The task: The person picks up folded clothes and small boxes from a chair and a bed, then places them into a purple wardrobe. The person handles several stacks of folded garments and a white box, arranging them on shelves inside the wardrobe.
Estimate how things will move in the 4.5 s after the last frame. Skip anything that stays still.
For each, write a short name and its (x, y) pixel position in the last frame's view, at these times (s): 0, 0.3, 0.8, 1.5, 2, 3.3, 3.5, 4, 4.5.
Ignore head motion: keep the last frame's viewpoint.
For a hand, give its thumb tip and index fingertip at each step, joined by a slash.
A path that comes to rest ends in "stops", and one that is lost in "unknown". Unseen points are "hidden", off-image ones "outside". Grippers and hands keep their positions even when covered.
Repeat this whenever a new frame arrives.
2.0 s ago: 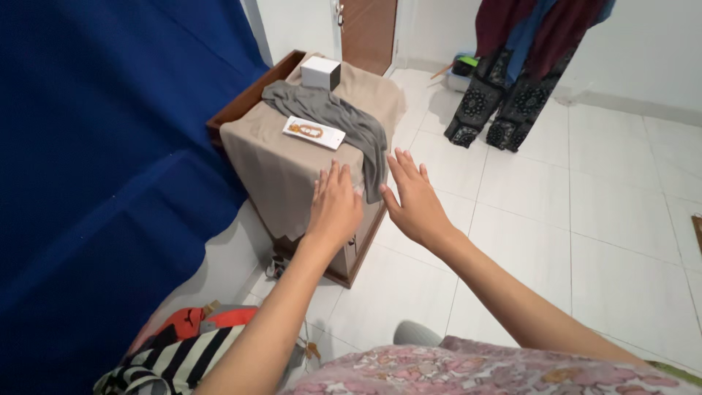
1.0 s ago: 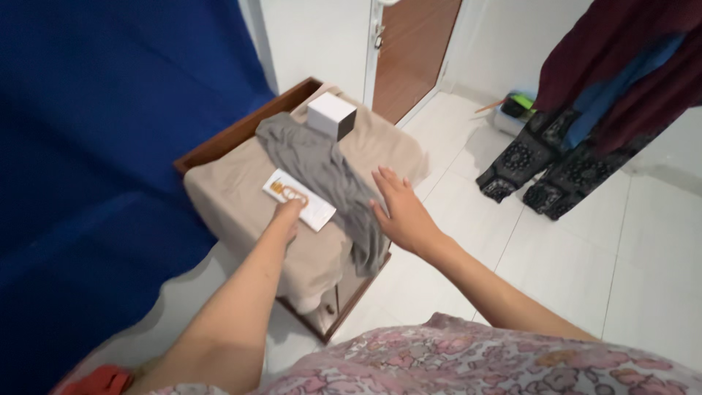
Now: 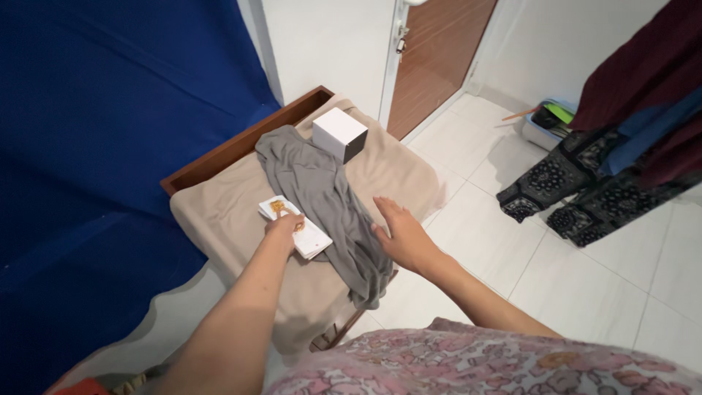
stack of white watch strap packets: (295, 227) (286, 237) (237, 282) outside outside hidden hidden hidden hidden
left hand: (304, 215)/(293, 219) (292, 230)/(289, 228) (236, 276)/(237, 267) outside outside unknown
right hand: (374, 226)/(375, 196) (348, 234)/(346, 212) (248, 290)/(248, 285) outside outside unknown

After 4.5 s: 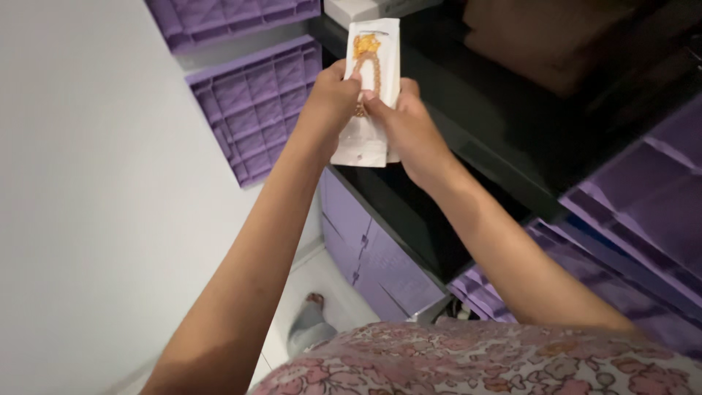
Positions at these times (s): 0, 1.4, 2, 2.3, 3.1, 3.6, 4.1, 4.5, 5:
stack of white watch strap packets: (369, 92) (436, 14) (433, 19) (437, 15) (438, 13) (431, 8) stops
long white smartwatch box: (367, 9) outside outside outside outside outside outside outside outside
left hand: (360, 73)/(368, 66) outside/(332, 7) outside outside (429, 1)/outside (346, 18)/outside (366, 18)/outside (365, 15)/outside (377, 75)/(369, 29)
right hand: (370, 91)/(372, 87) (442, 2)/(439, 5) (427, 9)/(464, 5) (419, 15)/(435, 17) (419, 13)/(453, 3) (417, 5)/outside (413, 8)/(440, 0) (416, 4)/outside (401, 48)/(429, 35)

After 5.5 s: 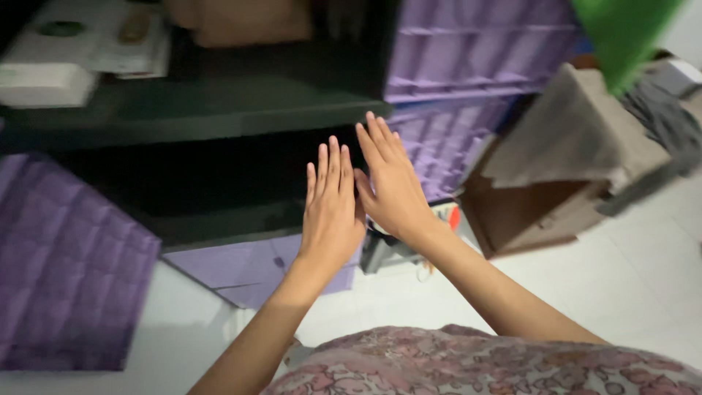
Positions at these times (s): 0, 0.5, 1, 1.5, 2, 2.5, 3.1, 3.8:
left hand: (358, 199)/(344, 149) (525, 260)/(529, 209) (632, 287)/(651, 233) (694, 251)/outside outside outside outside outside
right hand: (359, 173)/(361, 127) (559, 264)/(590, 228) (662, 295)/outside outside outside outside outside outside

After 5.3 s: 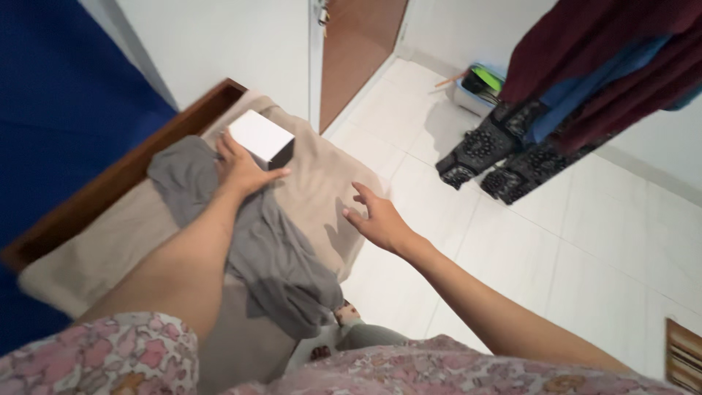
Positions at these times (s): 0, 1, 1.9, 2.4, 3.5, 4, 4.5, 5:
white box with black side: (261, 140) (341, 247) (393, 392) outside outside hidden hidden hidden
left hand: (288, 175)/(222, 129) (343, 303)/(295, 215) outside/(329, 351) outside outside unknown
right hand: (347, 214)/(358, 184) (366, 242)/(351, 218) outside/(400, 388) outside outside unknown

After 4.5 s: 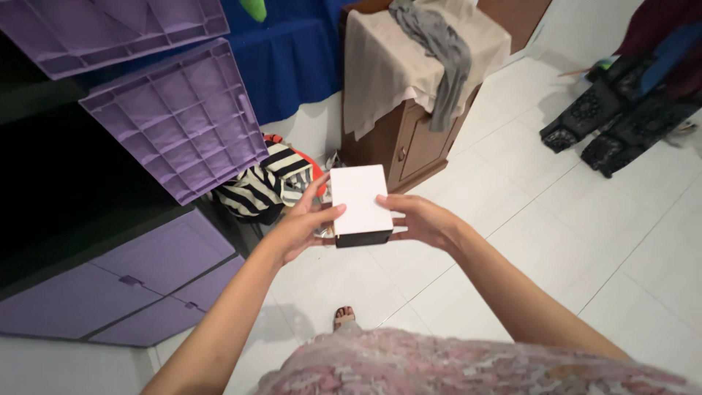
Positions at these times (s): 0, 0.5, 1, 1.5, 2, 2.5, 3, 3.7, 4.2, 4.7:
white box with black side: (361, 204) (313, 288) (159, 310) outside outside outside outside outside outside outside
left hand: (344, 206)/(329, 172) (283, 305)/(273, 264) (75, 348)/(97, 308) outside outside outside outside outside outside outside
right hand: (381, 197)/(370, 205) (329, 290)/(324, 284) (132, 317)/(164, 295) outside outside outside outside outside outside outside

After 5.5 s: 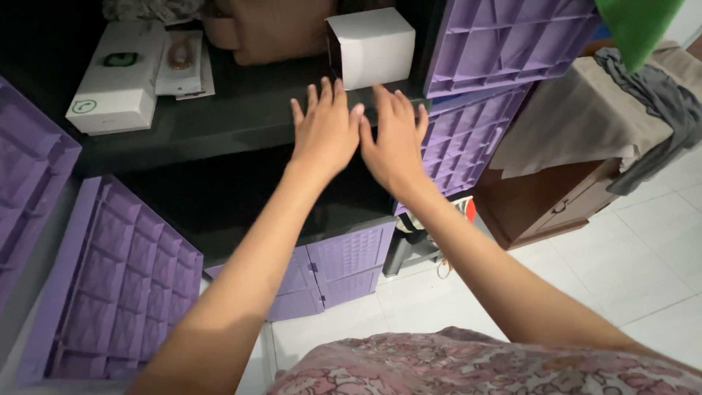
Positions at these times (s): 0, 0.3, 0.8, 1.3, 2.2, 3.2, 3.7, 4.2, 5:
left hand: (357, 111)/(333, 82) (349, 195)/(326, 152) (358, 301)/(342, 257) (427, 353)/(420, 301) unknown
right hand: (363, 121)/(377, 84) (360, 185)/(376, 146) (374, 285)/(392, 247) (447, 351)/(481, 318) outside outside outside outside outside

